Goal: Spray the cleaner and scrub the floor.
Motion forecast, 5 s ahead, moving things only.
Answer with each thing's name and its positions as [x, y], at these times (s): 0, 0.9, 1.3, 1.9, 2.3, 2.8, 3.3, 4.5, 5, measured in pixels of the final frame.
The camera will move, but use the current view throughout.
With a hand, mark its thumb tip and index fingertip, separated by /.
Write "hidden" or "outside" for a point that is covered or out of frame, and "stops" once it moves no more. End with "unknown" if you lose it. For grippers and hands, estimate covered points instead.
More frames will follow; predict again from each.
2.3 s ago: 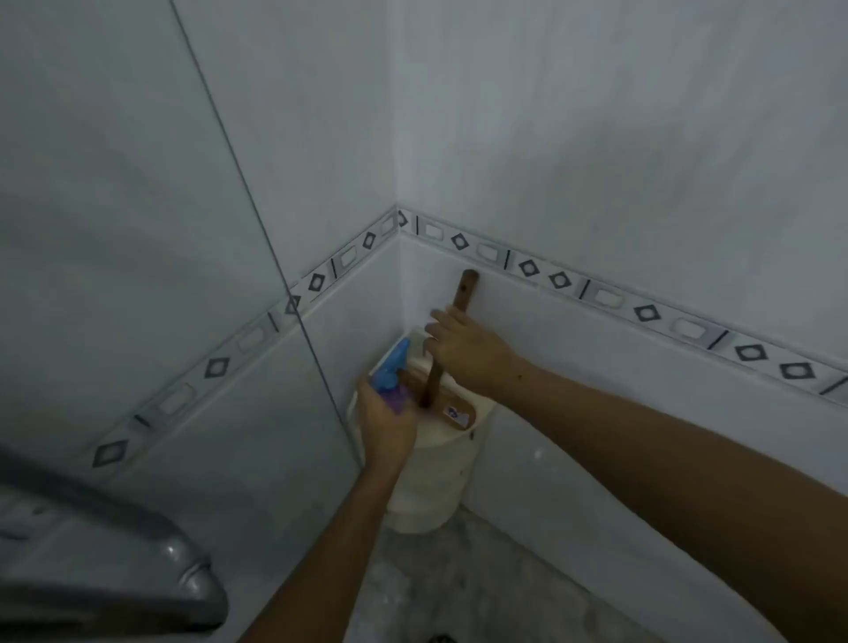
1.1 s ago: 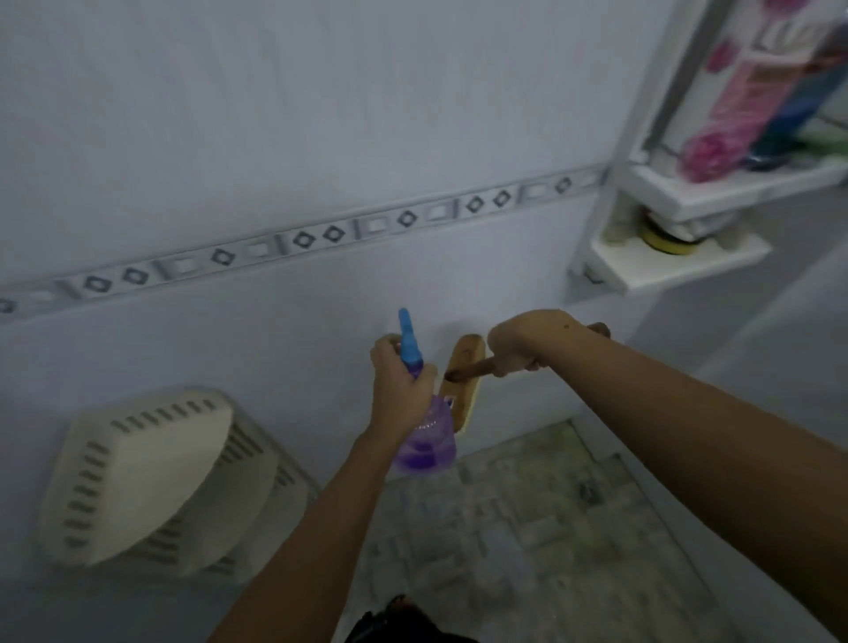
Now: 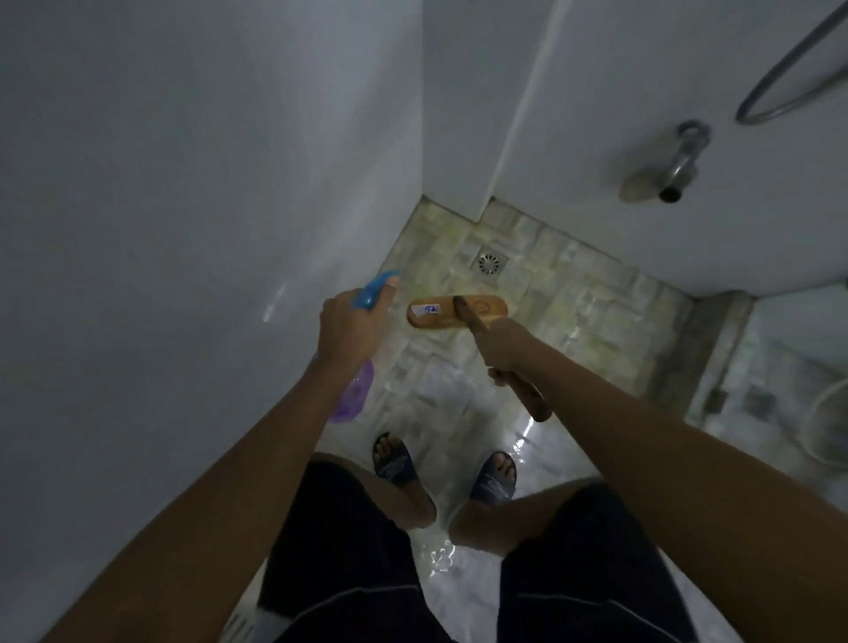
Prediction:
purple spray bottle with blue nozzle: [355, 382] [373, 344] [370, 340] [363, 333] [371, 335] [367, 321] [365, 323] [360, 326] [357, 325]
wooden scrub brush with handle: [468, 320] [442, 348] [421, 283] [422, 263] [437, 298] [438, 293] [442, 256] [418, 232] [422, 275]
left hand: [390, 277]/[374, 322] [400, 285]/[386, 309] [394, 278]/[387, 298] [381, 270]/[374, 290] [392, 271]/[385, 293] [375, 256]/[375, 278] [372, 258]/[369, 279] [365, 260]/[365, 284] [364, 258]/[362, 280]
right hand: [484, 338]/[484, 350] [453, 362]/[453, 366] [423, 303]/[428, 304] [426, 278]/[427, 282] [439, 311]/[445, 318] [439, 306]/[444, 317] [449, 268]/[457, 274] [429, 244]/[444, 247] [434, 283]/[448, 286]

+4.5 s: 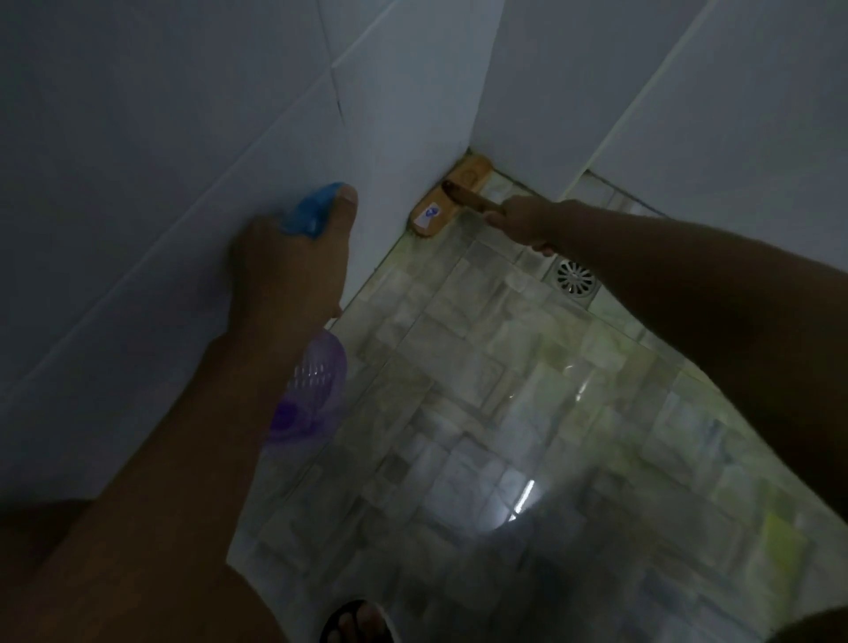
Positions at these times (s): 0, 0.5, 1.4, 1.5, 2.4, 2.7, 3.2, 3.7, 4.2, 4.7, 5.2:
purple spray bottle with blue nozzle: [314, 367] [305, 364] [285, 377] [286, 373] [312, 379] [307, 382] [323, 393] [424, 414] [474, 438] [473, 439] [470, 444]
wooden scrub brush with handle: [462, 196] [462, 277] [472, 210] [457, 230] [467, 198] [542, 239] [465, 202] [540, 377] [594, 496] [591, 500] [595, 494]
left hand: [351, 180]/[345, 255] [350, 168]/[337, 245] [347, 183]/[327, 250] [351, 179]/[328, 245] [378, 205]/[353, 268] [378, 206]/[352, 269] [420, 232]/[401, 271] [519, 313]/[504, 341] [606, 370]/[546, 387] [589, 373]/[554, 397] [595, 370]/[549, 400]
right hand: [480, 219]/[506, 232] [484, 293]/[507, 303] [483, 232]/[495, 247] [469, 253]/[484, 269] [491, 212]/[518, 231] [571, 253]/[598, 264] [480, 222]/[502, 238] [532, 402]/[524, 427] [577, 511]/[570, 538] [574, 510]/[561, 540] [581, 504]/[566, 532]

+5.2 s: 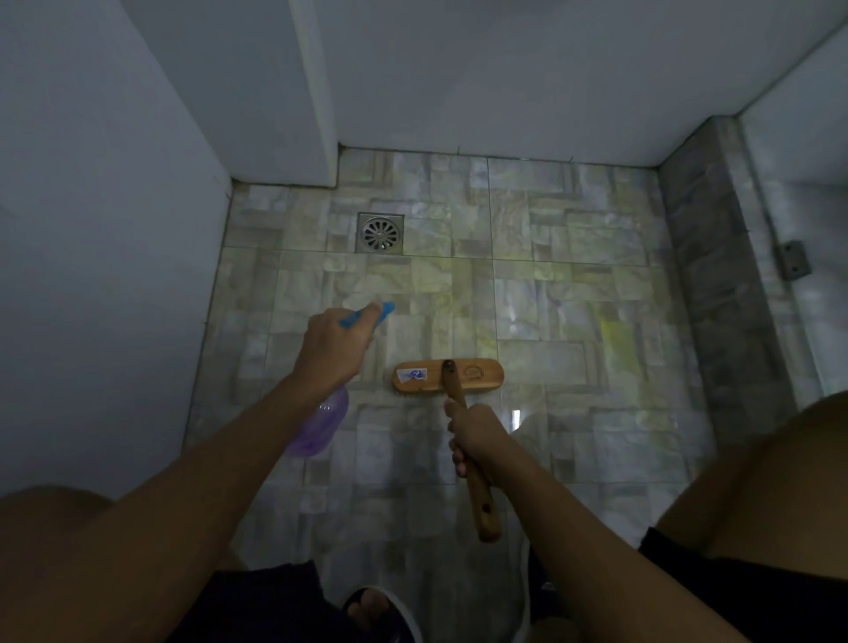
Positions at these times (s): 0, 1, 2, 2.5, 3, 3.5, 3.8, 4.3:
purple spray bottle with blue nozzle: [326, 410] [299, 376] [233, 351] [156, 350] [143, 351] [144, 352] [146, 352] [154, 352]
wooden scrub brush with handle: [453, 386] [451, 286] [381, 339] [312, 219] [289, 252] [270, 311] [252, 260] [257, 196]
left hand: [380, 298]/[374, 339] [336, 250]/[329, 305] [245, 213]/[256, 272] [130, 184]/[161, 248] [105, 185]/[140, 247] [107, 184]/[144, 248] [112, 189]/[150, 252] [122, 188]/[152, 248]
right hand: [449, 399]/[448, 426] [454, 308]/[454, 316] [393, 363]/[401, 375] [326, 249]/[332, 253] [304, 276]/[311, 277] [285, 327]/[300, 336] [268, 292]/[273, 292] [271, 246]/[282, 254]

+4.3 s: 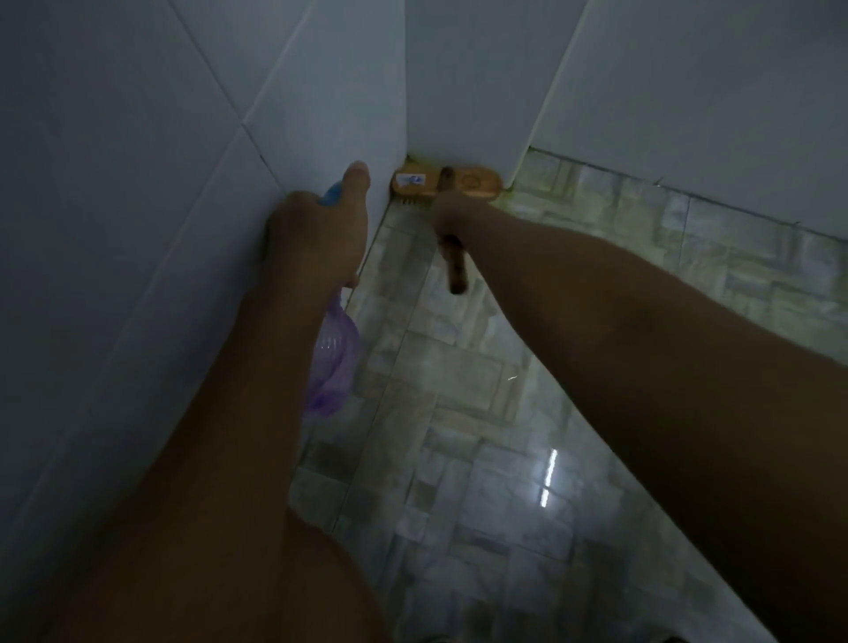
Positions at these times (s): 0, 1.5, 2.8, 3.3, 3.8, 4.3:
purple spray bottle with blue nozzle: [333, 341] [313, 564] [309, 529] [351, 427] [330, 412] [327, 419]
wooden scrub brush with handle: [447, 186] [511, 416] [444, 357] [507, 330] [465, 268] [435, 203]
left hand: [365, 159]/[356, 225] [347, 359]/[341, 426] [331, 323]/[329, 394] [370, 241]/[356, 314] [322, 265]/[323, 308] [326, 269]/[318, 312]
right hand: [444, 242]/[447, 253] [540, 443]/[537, 438] [465, 375]/[473, 387] [515, 350]/[524, 370] [488, 282]/[505, 297] [448, 218]/[462, 236]

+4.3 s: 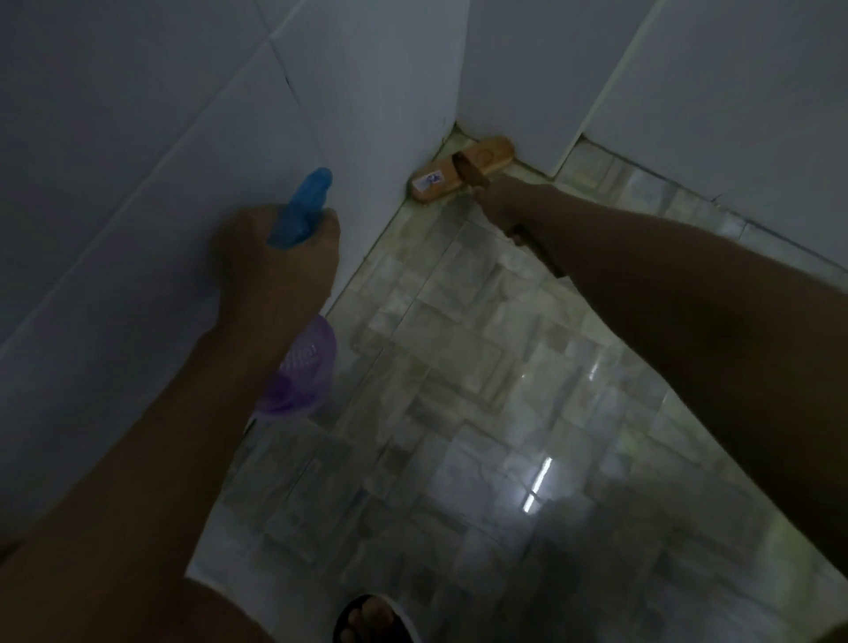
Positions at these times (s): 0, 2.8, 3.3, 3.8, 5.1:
purple spray bottle with blue nozzle: [307, 353] [473, 318] [458, 264] [452, 260] [451, 260]
wooden scrub brush with handle: [469, 174] [644, 346] [634, 171] [633, 159] [622, 194]
left hand: [333, 206]/[320, 249] [523, 224]/[500, 252] [489, 227]/[471, 251] [486, 221]/[470, 244] [486, 220]/[470, 242]
right hand: [479, 191]/[490, 213] [637, 366]/[622, 382] [612, 207]/[598, 218] [617, 186]/[610, 184] [605, 237]/[591, 240]

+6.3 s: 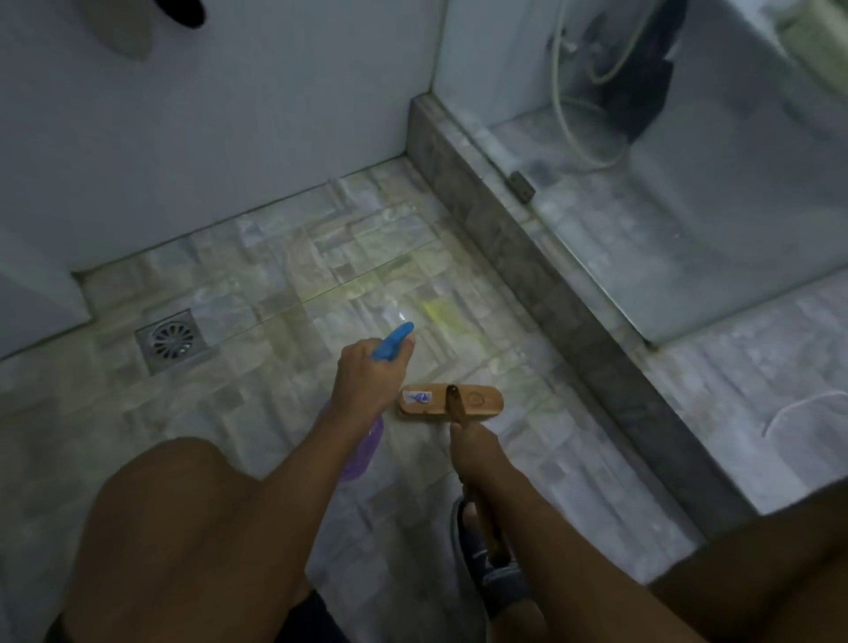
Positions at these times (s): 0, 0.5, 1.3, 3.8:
purple spray bottle with blue nozzle: [366, 437] [368, 426] [318, 389] [210, 403]
wooden scrub brush with handle: [456, 408] [454, 402] [442, 379] [316, 285]
left hand: [410, 337]/[386, 375] [411, 323]/[387, 363] [338, 274]/[328, 320] [204, 274]/[207, 328]
right hand: [457, 428]/[454, 445] [450, 430]/[446, 438] [442, 397]/[450, 413] [323, 310]/[328, 308]

